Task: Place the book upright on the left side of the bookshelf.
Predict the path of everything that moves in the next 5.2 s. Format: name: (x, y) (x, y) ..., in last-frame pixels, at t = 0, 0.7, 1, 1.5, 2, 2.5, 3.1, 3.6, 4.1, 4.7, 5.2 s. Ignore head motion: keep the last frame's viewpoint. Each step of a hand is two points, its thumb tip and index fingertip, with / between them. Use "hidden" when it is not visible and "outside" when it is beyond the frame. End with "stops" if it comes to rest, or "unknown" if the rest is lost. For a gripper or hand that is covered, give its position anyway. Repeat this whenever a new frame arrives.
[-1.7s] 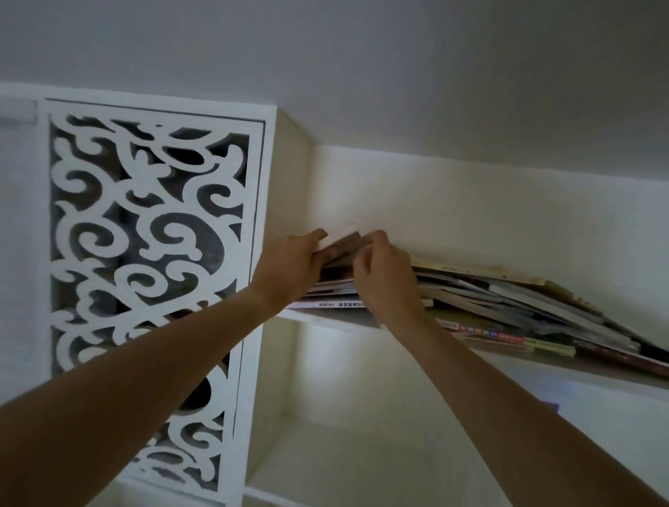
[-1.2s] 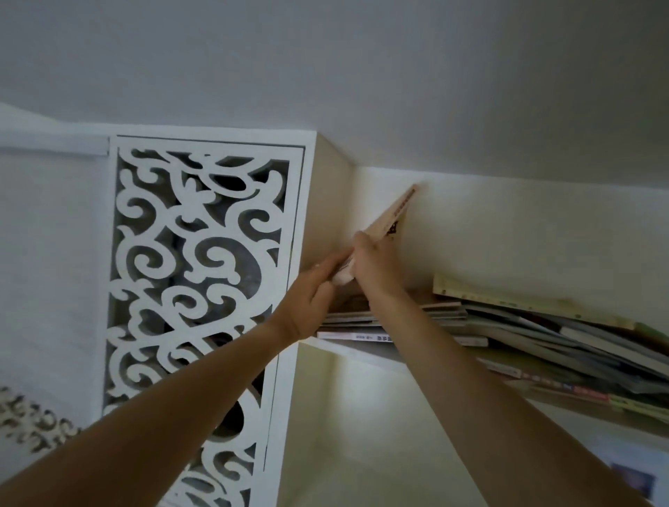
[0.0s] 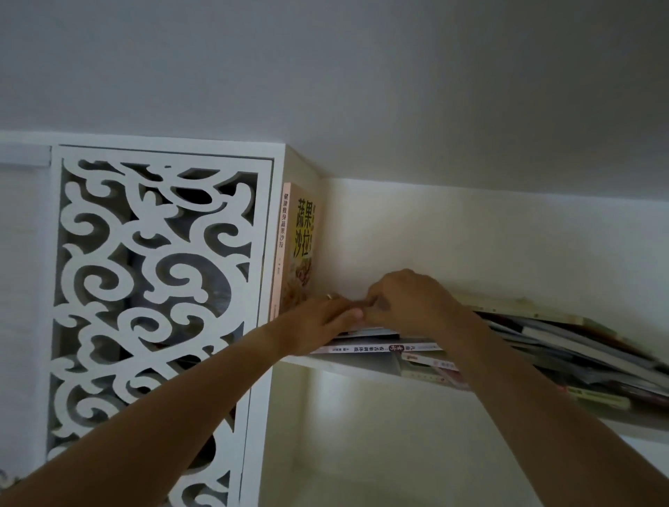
plain yellow book: (517, 309) (473, 299) (388, 275) (309, 214) (301, 216) (308, 235) (307, 255) stops
cream and green paperback: (622, 343) (622, 343) (622, 343) (622, 343) (622, 343) (622, 343) (622, 343) hidden hidden (663, 327) (445, 270)
left hand: (360, 311)/(367, 313) (387, 273)/(399, 303) (367, 261)/(374, 272) (316, 228)/(311, 197) (310, 265)/(316, 260) (310, 281)/(306, 265) (373, 295)/(379, 288) (456, 296)/(461, 289) (544, 292)/(530, 295) (563, 321)/(553, 285) (379, 231)/(383, 259)
right hand: (358, 313)/(372, 308) (378, 290)/(371, 271) (373, 291)/(367, 262) (303, 290)/(306, 287) (287, 315)/(296, 315) (291, 329)/(324, 334) (376, 315)/(389, 316) (455, 315)/(460, 282) (542, 310)/(533, 294) (582, 300)/(569, 295) (451, 288)/(436, 273)

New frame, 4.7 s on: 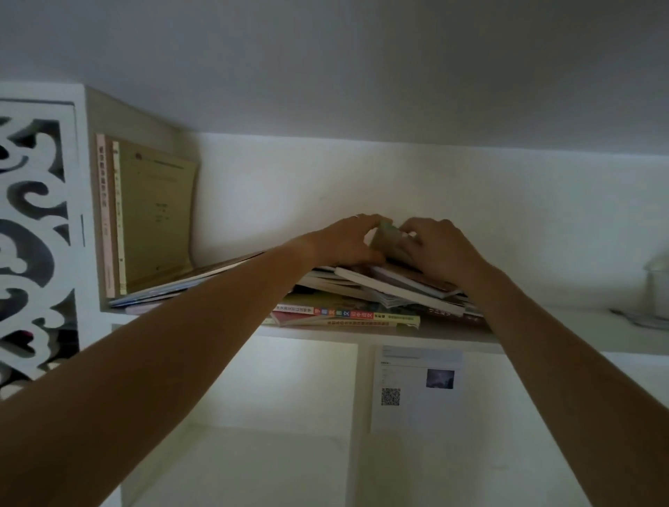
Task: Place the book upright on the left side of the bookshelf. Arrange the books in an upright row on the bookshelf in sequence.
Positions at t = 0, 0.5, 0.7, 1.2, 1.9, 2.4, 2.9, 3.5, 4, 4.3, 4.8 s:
cream and green paperback: (402, 246) (235, 210) (168, 174) (114, 190) (91, 204) stops
bunch of thin orange-edged workbooks: (188, 282) (188, 282) (188, 282) (188, 282) (177, 284) (179, 252) (208, 262) (238, 254) (213, 265) (213, 256) (220, 256)
left hand: (387, 257)/(388, 226) (216, 182)/(235, 213) (195, 171)/(197, 182) (144, 220)/(156, 175) (220, 260)/(229, 268) (213, 282)/(216, 258) (220, 276)/(226, 260) (253, 270)/(254, 255) (221, 287)/(226, 269) (223, 278)/(236, 257) (221, 280)/(225, 260)
right hand: (402, 237)/(398, 234) (286, 235)/(277, 222) (215, 225)/(212, 211) (151, 285)/(162, 286) (198, 290)/(240, 260) (197, 248)/(230, 210) (229, 267)/(267, 253) (291, 209)/(310, 238) (270, 225)/(299, 266) (265, 210)/(290, 261) (287, 209)/(295, 253)

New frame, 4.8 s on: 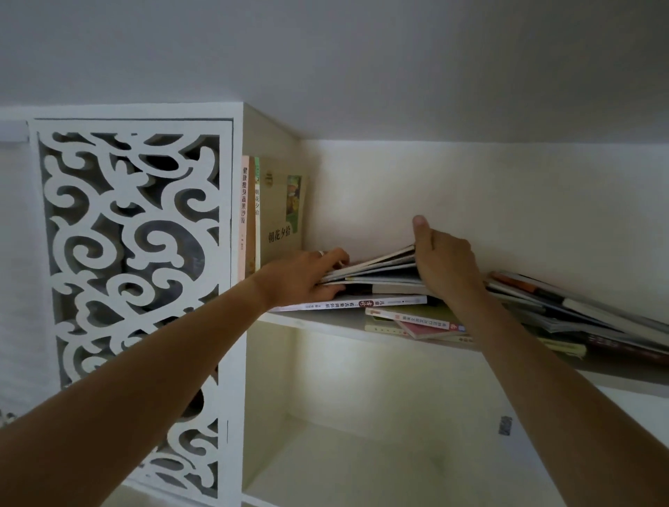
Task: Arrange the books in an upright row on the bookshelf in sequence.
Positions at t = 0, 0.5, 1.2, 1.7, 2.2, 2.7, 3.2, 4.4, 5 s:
bunch of thin orange-edged workbooks: (376, 266) (378, 244) (383, 238) (310, 205) (289, 202) (291, 207) (284, 200) (273, 192) (271, 219)
blue workbook with white spine: (353, 303) (353, 303) (353, 303) (353, 303) (328, 294) (339, 287) (340, 257) (310, 214) (302, 211)
left hand: (344, 285)/(346, 265) (377, 267)/(370, 261) (359, 257)/(359, 234) (305, 221)/(297, 175) (296, 257)/(297, 226) (301, 250)/(297, 234) (309, 192)/(315, 205) (307, 205)/(293, 187) (303, 225)/(299, 190)
right hand: (420, 217)/(421, 263) (399, 198)/(393, 236) (376, 244)/(380, 266) (380, 271)/(372, 268) (317, 305)/(333, 275) (350, 301)/(356, 280) (347, 258)/(354, 255) (305, 258)/(318, 243) (270, 293)/(294, 228)

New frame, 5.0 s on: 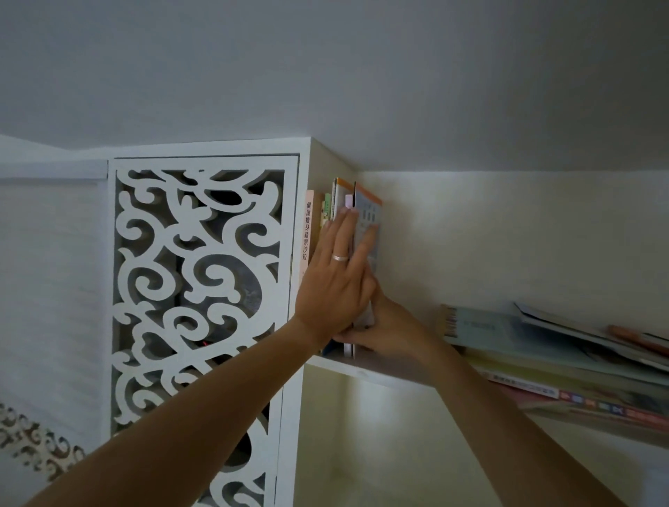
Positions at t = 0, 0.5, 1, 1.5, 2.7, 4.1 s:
blue workbook with white spine: (366, 246) (366, 242) (362, 248) (362, 255) (351, 240) (351, 240)
small light blue booklet: (570, 323) (570, 323) (570, 323) (545, 310) (384, 244) (430, 287)
orange book and pink booklet bunch: (641, 341) (641, 341) (641, 341) (641, 341) hidden outside
left hand: (368, 262)/(366, 224) (361, 261)/(368, 234) (390, 305)/(375, 296) (407, 272)/(398, 294) (374, 259)/(395, 212) (462, 286)/(437, 281)
right hand: (331, 337)/(355, 264) (329, 344)/(345, 297) (522, 318)/(518, 291) (549, 314)/(549, 314) (357, 332)/(370, 335) outside

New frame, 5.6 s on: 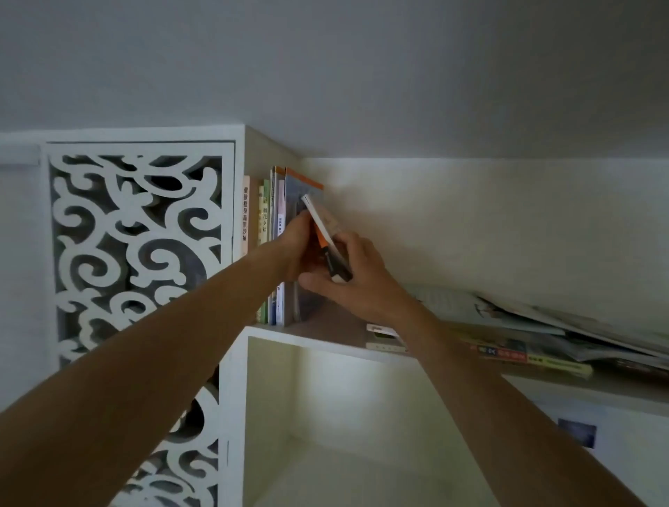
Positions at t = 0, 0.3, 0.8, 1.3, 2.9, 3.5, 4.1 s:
orange book and pink booklet bunch: (327, 238) (338, 236) (314, 210) (320, 233) (330, 242) (337, 248) (330, 235)
bunch of thin picture booklets: (470, 310) (470, 310) (470, 310) (470, 310) (470, 310) (475, 299) (407, 305)
left hand: (314, 206)/(342, 234) (308, 195)/(336, 212) (316, 199)/(327, 203) (329, 251)/(302, 220) (380, 252)/(352, 243) (373, 251)/(341, 242) (348, 273)/(345, 282)
right hand: (300, 278)/(331, 234) (299, 300)/(333, 226) (282, 281)/(319, 213) (314, 243)/(326, 218) (482, 288)/(520, 280) (500, 294)/(533, 316) (431, 300)/(441, 317)

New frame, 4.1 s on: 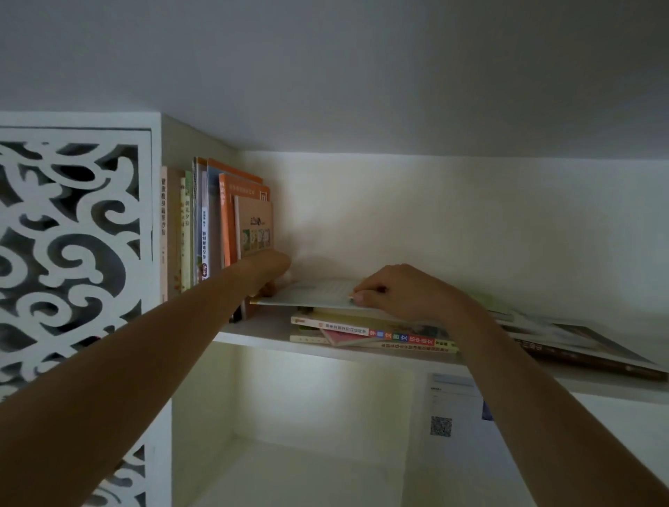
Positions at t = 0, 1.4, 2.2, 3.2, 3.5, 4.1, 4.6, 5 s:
orange book and pink booklet bunch: (246, 228) (224, 223) (211, 224) stops
bunch of thin picture booklets: (324, 296) (283, 209) (232, 233) (252, 229) (253, 231) (244, 231) (235, 221) (223, 225)
thick cream and green paperback: (378, 302) (378, 302) (378, 302) (351, 298) (346, 274) (293, 247) (264, 220) (241, 224)
left hand: (282, 267)/(278, 276) (267, 182)/(278, 185) (256, 219)/(276, 199) (296, 261)/(296, 257) (287, 271)/(288, 276) (265, 208)/(294, 241) (264, 194)/(291, 215) (276, 233)/(273, 180)
right hand: (354, 291)/(366, 307) (310, 235)/(322, 238) (217, 321)/(242, 298) (365, 300)/(372, 298) (370, 267)/(379, 263) (311, 279)/(324, 248) (274, 220)/(290, 216) (249, 306)/(253, 287)

